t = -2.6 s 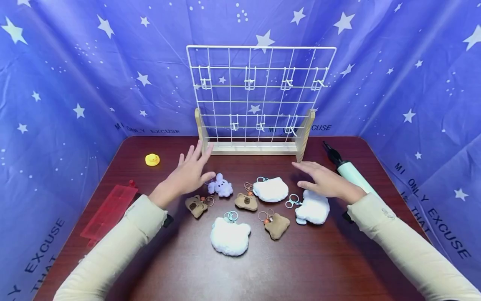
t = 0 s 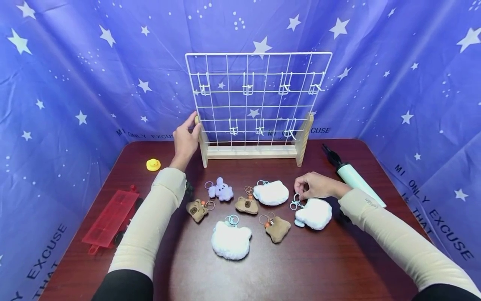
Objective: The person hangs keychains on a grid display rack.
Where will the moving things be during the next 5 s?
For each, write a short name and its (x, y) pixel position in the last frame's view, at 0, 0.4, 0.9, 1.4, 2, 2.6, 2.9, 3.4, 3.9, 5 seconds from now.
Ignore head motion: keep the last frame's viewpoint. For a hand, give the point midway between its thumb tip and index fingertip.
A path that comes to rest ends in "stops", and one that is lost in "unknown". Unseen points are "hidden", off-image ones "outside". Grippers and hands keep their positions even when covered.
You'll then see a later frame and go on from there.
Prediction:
white plush keychain: (316, 214) (315, 214) (309, 205) (305, 184) (311, 158) (312, 130) (315, 121) (312, 120) stops
right hand: (303, 198) (302, 194) (309, 181) (316, 167) (325, 137) (330, 103) (332, 90) (329, 91) (329, 91) (315, 133)

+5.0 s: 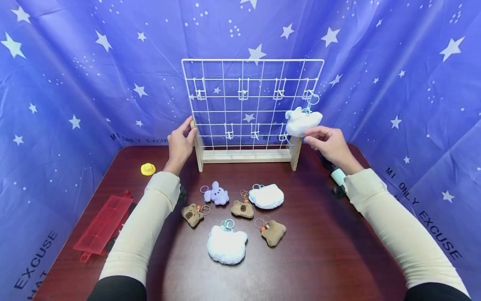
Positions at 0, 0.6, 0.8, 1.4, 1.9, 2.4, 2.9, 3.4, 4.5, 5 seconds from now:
right hand: (308, 137) (277, 160) (269, 165) (261, 178) (260, 184) (260, 186) (262, 187) (267, 186) (265, 176) (266, 171)

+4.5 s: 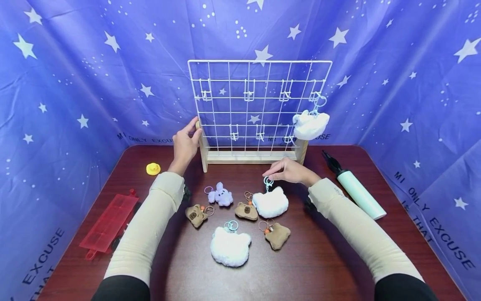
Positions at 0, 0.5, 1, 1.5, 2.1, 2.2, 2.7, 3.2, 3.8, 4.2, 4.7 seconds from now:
white plush keychain: (271, 203) (270, 199) (268, 190) (269, 176) (272, 161) (273, 160) (276, 142) (283, 130) (282, 126) stops
right hand: (269, 178) (271, 173) (272, 168) (276, 158) (280, 137) (280, 134) (285, 115) (292, 100) (294, 95) (295, 95) (299, 99)

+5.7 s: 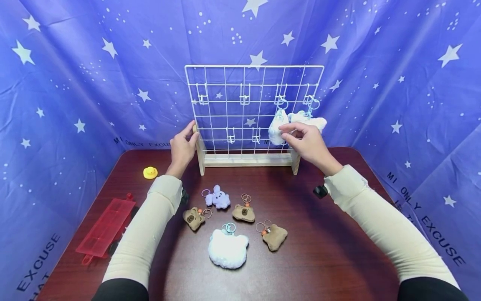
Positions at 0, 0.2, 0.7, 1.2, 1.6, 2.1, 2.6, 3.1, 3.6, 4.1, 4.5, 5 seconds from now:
right hand: (284, 132) (279, 142) (265, 174) (262, 201) (262, 216) (262, 224) (262, 228) (263, 228) (263, 230) (267, 227) stops

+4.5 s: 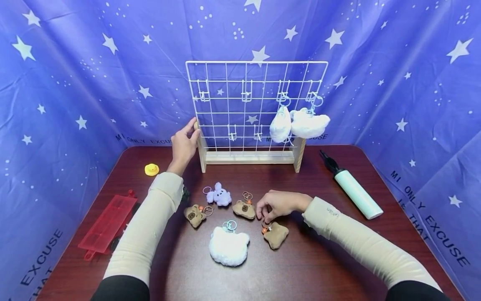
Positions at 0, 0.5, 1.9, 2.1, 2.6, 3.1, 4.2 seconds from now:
brown plush keychain: (276, 235) (276, 235) (266, 204) (267, 202) (264, 191) (258, 175) (251, 136)
right hand: (266, 223) (268, 221) (269, 191) (270, 186) (267, 173) (263, 156) (257, 111)

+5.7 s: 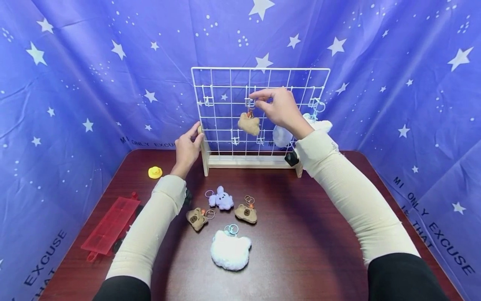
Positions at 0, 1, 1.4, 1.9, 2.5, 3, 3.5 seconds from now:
right hand: (257, 98) (261, 111) (260, 125) (255, 154) (255, 178) (255, 193) (253, 201)

